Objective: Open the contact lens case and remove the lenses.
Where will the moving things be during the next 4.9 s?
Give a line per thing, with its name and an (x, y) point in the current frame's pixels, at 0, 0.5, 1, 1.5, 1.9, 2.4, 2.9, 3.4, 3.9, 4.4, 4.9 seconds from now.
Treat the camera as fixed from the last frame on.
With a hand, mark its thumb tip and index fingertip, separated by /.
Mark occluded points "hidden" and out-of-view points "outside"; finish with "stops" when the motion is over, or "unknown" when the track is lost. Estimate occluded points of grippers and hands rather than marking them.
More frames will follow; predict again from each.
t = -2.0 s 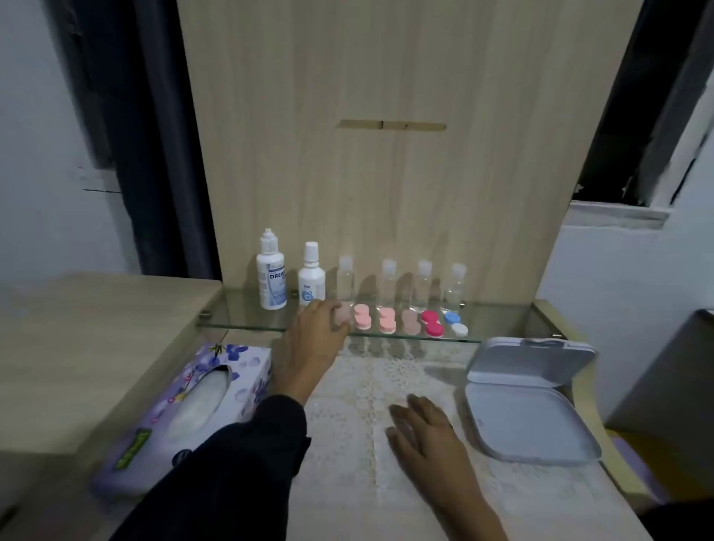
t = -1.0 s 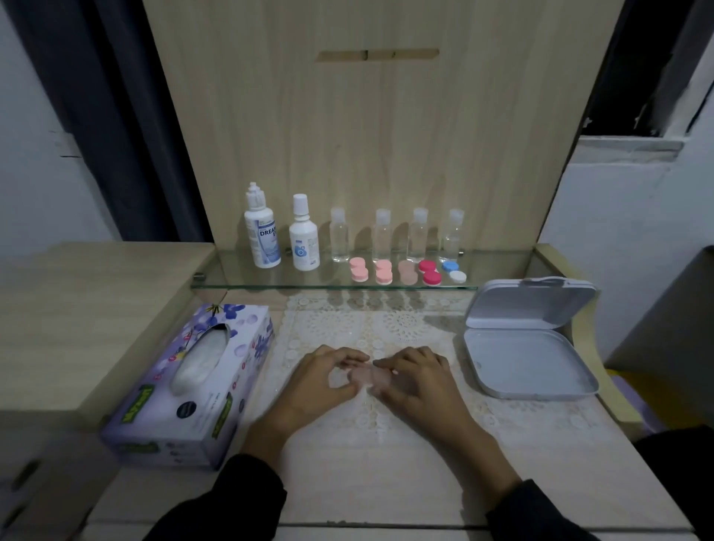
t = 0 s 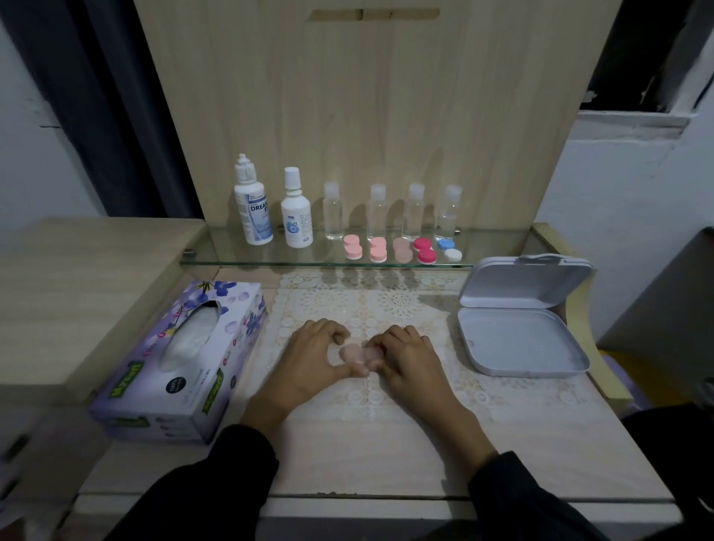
clear contact lens case base: (363, 358) (363, 356) (360, 356) (361, 358) (361, 356) (361, 356) (360, 356) (358, 354) (465, 318) (496, 331) (369, 368)
dusty pink lens case cap: (351, 354) (353, 352) (346, 333) stops
dusty pink lens case cap: (373, 354) (373, 352) (372, 353) (373, 354) (371, 355) (374, 353) (377, 333) stops
left hand: (370, 367)/(354, 334) (357, 360)/(360, 339) (348, 334)/(350, 313) (361, 357)/(360, 342) (361, 357)/(359, 342) (360, 356)/(359, 343) (362, 356)/(358, 342) (350, 372)/(327, 328) (346, 370)/(323, 329) (344, 369)/(323, 329) (350, 371)/(326, 329)
right hand: (373, 361)/(367, 347) (367, 362)/(366, 344) (364, 359)/(366, 344) (358, 364)/(371, 351) (380, 363)/(360, 348) (361, 370)/(375, 342) (382, 341)/(376, 321) (364, 368)/(367, 339) (465, 330)/(472, 315) (514, 346)/(513, 328) (374, 374)/(376, 357)

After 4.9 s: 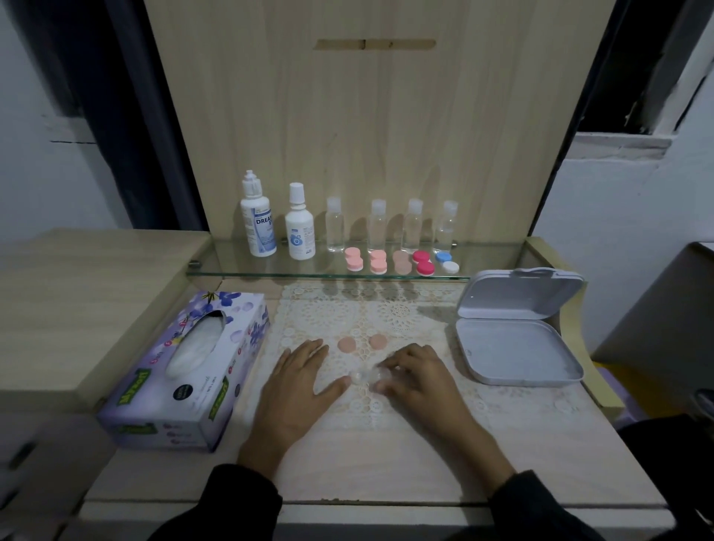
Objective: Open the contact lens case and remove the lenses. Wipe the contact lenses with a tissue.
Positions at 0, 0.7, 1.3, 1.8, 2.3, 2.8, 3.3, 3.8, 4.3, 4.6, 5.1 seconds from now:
white tissue: (195, 347) (211, 329) (211, 330) (204, 337) (192, 297) (371, 369) (366, 368) (366, 370) (365, 366) stops
left hand: (352, 379)/(327, 339) (203, 338)/(208, 331) (197, 333)/(192, 347) (197, 329)/(201, 330) (166, 277)/(165, 273) (347, 364)/(360, 366) (360, 382)/(353, 378) (358, 381)/(355, 380) (354, 369)/(352, 364) (355, 367)/(355, 370) (356, 377)/(351, 372)

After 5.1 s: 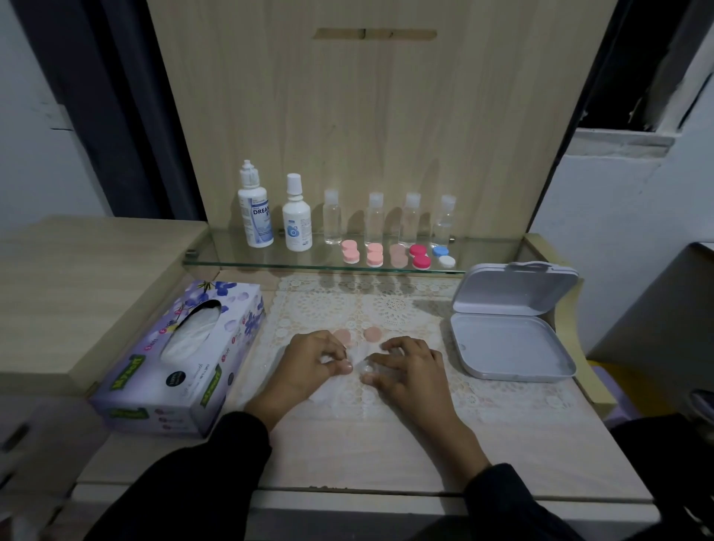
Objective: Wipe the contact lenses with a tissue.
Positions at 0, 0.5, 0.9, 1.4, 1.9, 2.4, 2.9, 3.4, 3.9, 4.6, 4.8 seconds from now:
clear contact lens case base: (361, 368) (360, 367) (354, 364) (351, 369) (352, 368) (352, 368) (350, 364) (349, 345) (347, 345) (344, 345) (341, 347)
white tissue: (358, 356) (345, 350) (368, 361) (361, 376) (368, 378) (367, 364) (375, 369) (369, 341) (345, 337) (365, 333) (353, 334)
left hand: (351, 368)/(345, 363) (339, 346)/(348, 339) (349, 355)/(351, 340) (352, 370)/(352, 356) (351, 370)/(352, 357) (351, 370)/(351, 356) (353, 365)/(357, 357) (349, 339)/(354, 358) (342, 343)/(358, 345) (335, 334)/(347, 355) (338, 338)/(353, 351)
right hand: (363, 373)/(366, 356) (361, 375)/(368, 342) (389, 346)/(383, 342) (366, 384)/(373, 386) (374, 365)/(373, 368) (362, 390)/(367, 379) (373, 360)/(371, 360) (378, 347)/(375, 346) (348, 354)/(347, 354) (369, 353)/(370, 351) (355, 348)/(355, 347)

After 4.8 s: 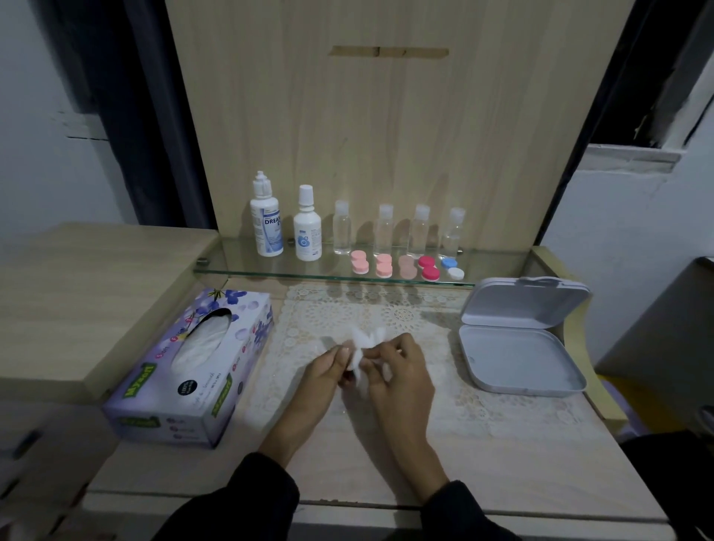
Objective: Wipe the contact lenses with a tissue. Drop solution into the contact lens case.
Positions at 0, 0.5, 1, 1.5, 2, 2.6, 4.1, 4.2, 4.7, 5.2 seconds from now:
clear contact lens case base: (351, 358) (363, 363) (379, 375) (375, 381) (352, 390) (312, 406) hidden hidden (376, 379) (377, 378)
white tissue: (364, 345) (381, 357) (402, 371) (399, 370) (334, 353) outside hidden hidden hidden hidden
left hand: (347, 348)/(362, 362) (353, 351)/(359, 372) (367, 377)/(375, 377) (364, 382)/(373, 371) (274, 380)/(283, 373) outside (185, 402)/(199, 401) (246, 390)/(256, 387) (374, 384)/(366, 362) (323, 242)/(292, 219)
right hand: (365, 359)/(365, 359) (390, 359)/(391, 357) (410, 367)/(412, 366) (405, 370)/(408, 371) (341, 345)/(346, 345) (1, 472)/(15, 465) (284, 373)/(273, 367) (330, 371)/(321, 361) (382, 389)/(382, 368) (382, 381)/(383, 353)

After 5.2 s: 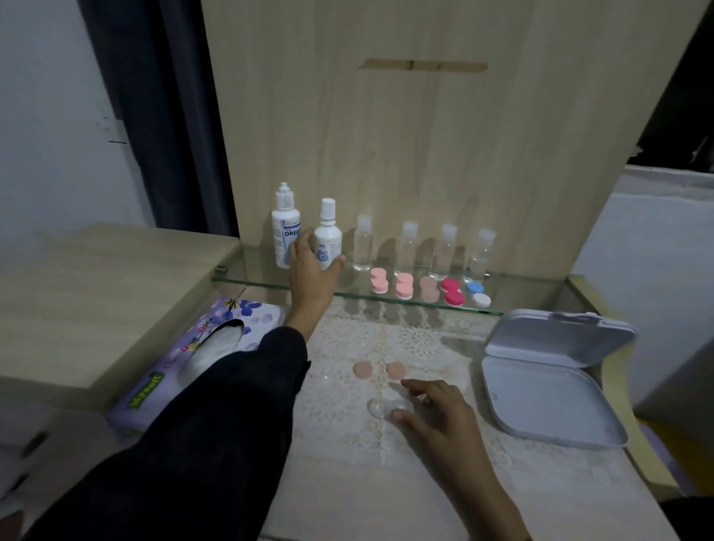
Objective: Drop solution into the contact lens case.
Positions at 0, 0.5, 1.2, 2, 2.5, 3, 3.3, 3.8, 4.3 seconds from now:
short white solution bottle: (328, 244) (326, 272) (315, 374) (313, 377) (334, 398) (340, 392) (335, 389) (341, 393) (340, 392)
white bottle cap: (328, 209) (324, 236) (315, 335) (331, 353) stops
left hand: (342, 257)/(312, 232) (347, 286)/(325, 264) (335, 392)/(321, 355) (334, 394)/(320, 354) (338, 414)/(345, 366) (339, 405)/(352, 366) (335, 399)/(346, 367) (336, 401)/(345, 376) (336, 402)/(345, 378)
right hand: (394, 413)/(398, 381) (394, 414)/(395, 389) (305, 341)/(307, 331) (390, 410)/(399, 370) (395, 426)/(403, 399) stops

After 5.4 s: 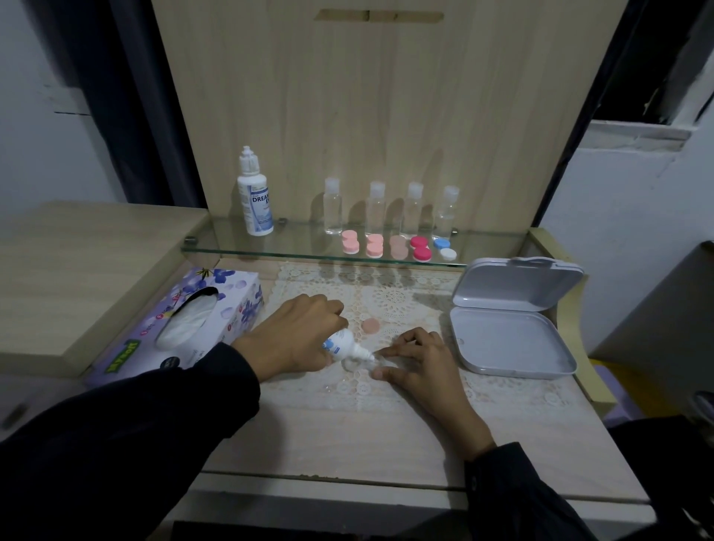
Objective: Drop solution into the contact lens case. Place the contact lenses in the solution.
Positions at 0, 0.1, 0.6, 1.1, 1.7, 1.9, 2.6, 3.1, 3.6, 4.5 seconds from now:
dusty pink lens case cap: (339, 327) (339, 327) (339, 327) (339, 327) (341, 328) (350, 347) (353, 360) stops
short white solution bottle: (340, 344) (340, 344) (294, 317) (279, 322) stops
left hand: (334, 346)/(340, 327) (333, 346)/(340, 327) (312, 332)/(293, 303) (296, 335)/(259, 306) (323, 332)/(347, 310) (351, 345)/(359, 327) (367, 367)/(365, 332) (368, 369)/(362, 336) (371, 369)/(359, 346) (365, 369)/(360, 350)
right hand: (369, 372)/(376, 348) (369, 372)/(375, 348) (370, 371)/(376, 349) (371, 372)/(376, 349) (371, 371)/(375, 350) (368, 372)/(376, 349) (369, 372)/(375, 350) (369, 372)/(376, 349) (372, 371)/(374, 350) (379, 332)/(368, 322)

